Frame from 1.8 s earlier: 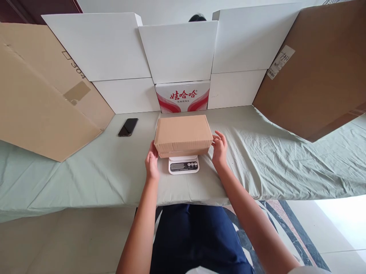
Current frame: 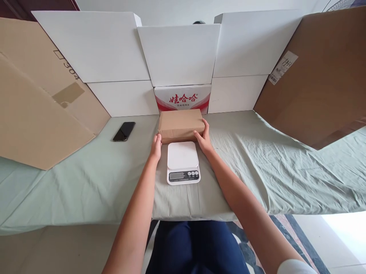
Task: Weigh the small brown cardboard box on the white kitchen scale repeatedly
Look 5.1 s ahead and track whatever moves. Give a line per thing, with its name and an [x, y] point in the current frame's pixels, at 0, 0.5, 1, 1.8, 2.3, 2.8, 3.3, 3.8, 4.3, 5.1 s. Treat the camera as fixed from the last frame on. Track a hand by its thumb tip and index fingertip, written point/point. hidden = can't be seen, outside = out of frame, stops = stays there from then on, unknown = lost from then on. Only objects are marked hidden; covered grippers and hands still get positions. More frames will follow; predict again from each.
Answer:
small brown cardboard box: [181, 125] [181, 126] [182, 123] [181, 143] [182, 143] [182, 143] [182, 143] [183, 120] [181, 125] [181, 125]
right hand: [194, 131]/[201, 119] [200, 130]/[207, 118] [194, 132]/[201, 117] [201, 157]/[208, 139] [201, 156]/[208, 138] [208, 155]/[214, 138] [205, 155]/[208, 139] [202, 133]/[206, 119] [195, 134]/[198, 122] [196, 131]/[199, 121]

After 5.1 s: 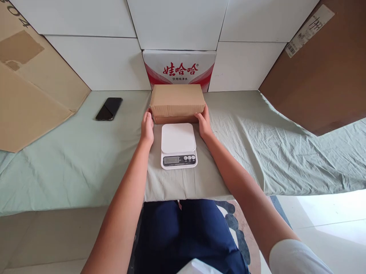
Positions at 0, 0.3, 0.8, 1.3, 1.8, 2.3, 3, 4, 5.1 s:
small brown cardboard box: [177, 103] [176, 101] [180, 120] [179, 123] [179, 124] [184, 107] [180, 103] [179, 103] [180, 120]
left hand: [149, 111]/[154, 106] [151, 111]/[156, 106] [144, 159]/[149, 136] [146, 155]/[149, 135] [122, 156]/[125, 134] [146, 134]/[151, 118] [159, 120]/[161, 114] [156, 118]/[160, 110] [142, 153]/[148, 136]
right hand: [195, 111]/[199, 99] [194, 110]/[195, 97] [206, 144]/[208, 125] [205, 143]/[207, 124] [216, 137]/[221, 120] [208, 129]/[217, 106] [197, 114]/[205, 97] [197, 114]/[198, 101] [204, 148]/[206, 126]

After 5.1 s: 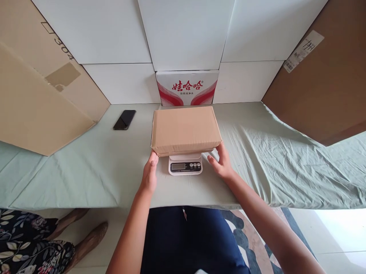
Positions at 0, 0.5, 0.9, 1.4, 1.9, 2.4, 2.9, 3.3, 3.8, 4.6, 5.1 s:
small brown cardboard box: [186, 130] [186, 132] [186, 132] [186, 133] [186, 133] [186, 133] [185, 122] [184, 113] stops
left hand: [153, 159]/[158, 144] [152, 157]/[158, 143] [149, 158]/[151, 142] [140, 155]/[144, 141] [146, 157]/[151, 142] [150, 159]/[152, 142] [151, 142]/[158, 130] [160, 121]/[165, 118] [150, 122]/[150, 118] [157, 124]/[163, 119] [159, 121]/[165, 118]
right hand: [208, 156]/[210, 136] [209, 156]/[209, 139] [214, 154]/[222, 133] [227, 143]/[231, 131] [219, 147]/[219, 131] [216, 150]/[219, 131] [210, 135]/[220, 113] [199, 121]/[206, 107] [206, 120]/[215, 108] [204, 122]/[203, 111] [202, 123]/[203, 110]

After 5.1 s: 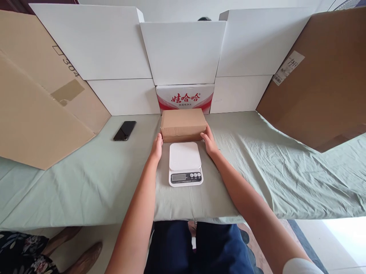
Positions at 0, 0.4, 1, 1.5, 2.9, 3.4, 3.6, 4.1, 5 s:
small brown cardboard box: [184, 125] [185, 121] [188, 143] [188, 143] [187, 143] [187, 143] [188, 143] [185, 117] [184, 124]
left hand: [159, 132]/[165, 128] [156, 138]/[161, 129] [154, 168]/[161, 153] [154, 168]/[161, 152] [147, 169]/[150, 153] [150, 174]/[154, 155] [155, 173]/[156, 156] [160, 135]/[162, 127] [147, 136]/[146, 128]
right hand: [201, 132]/[201, 120] [204, 139]/[208, 122] [211, 165]/[213, 144] [211, 164]/[211, 147] [223, 151]/[222, 141] [220, 156]/[220, 141] [215, 161]/[215, 142] [203, 129]/[208, 114] [217, 128]/[226, 118]

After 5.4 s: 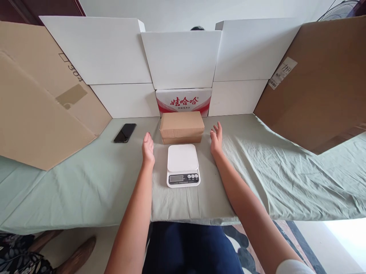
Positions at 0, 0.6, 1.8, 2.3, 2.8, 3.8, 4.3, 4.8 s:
small brown cardboard box: [182, 127] [182, 127] [182, 127] [182, 127] [180, 123] [184, 147] stops
left hand: [148, 138]/[147, 131] [153, 139]/[154, 131] [158, 140]/[159, 133] [160, 141]/[160, 133] [157, 147]/[154, 135] [153, 175]/[153, 159] stops
right hand: [211, 131]/[218, 122] [210, 131]/[214, 123] [207, 131]/[209, 124] [199, 134]/[200, 123] [197, 142]/[206, 123] [206, 169]/[212, 146] [206, 169]/[212, 147] [211, 164]/[217, 146]

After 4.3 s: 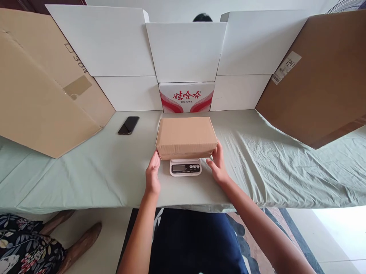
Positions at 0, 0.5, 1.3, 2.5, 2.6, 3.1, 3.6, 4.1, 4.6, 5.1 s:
small brown cardboard box: [186, 138] [187, 138] [187, 137] [186, 121] [184, 114] [184, 120] stops
left hand: [157, 163]/[157, 150] [156, 162]/[156, 148] [157, 160]/[157, 146] [158, 139]/[160, 130] [158, 131]/[160, 125] [163, 129]/[166, 127] [135, 126]/[142, 120] [158, 127]/[166, 126] [160, 127]/[166, 124] [155, 145]/[160, 133]
right hand: [208, 159]/[214, 138] [213, 154]/[219, 138] [211, 153]/[212, 140] [203, 137]/[215, 117] [201, 129]/[213, 110] [197, 129]/[204, 115] [213, 123]/[223, 113] [199, 126]/[201, 116] [198, 130]/[200, 116] [202, 144]/[208, 125]

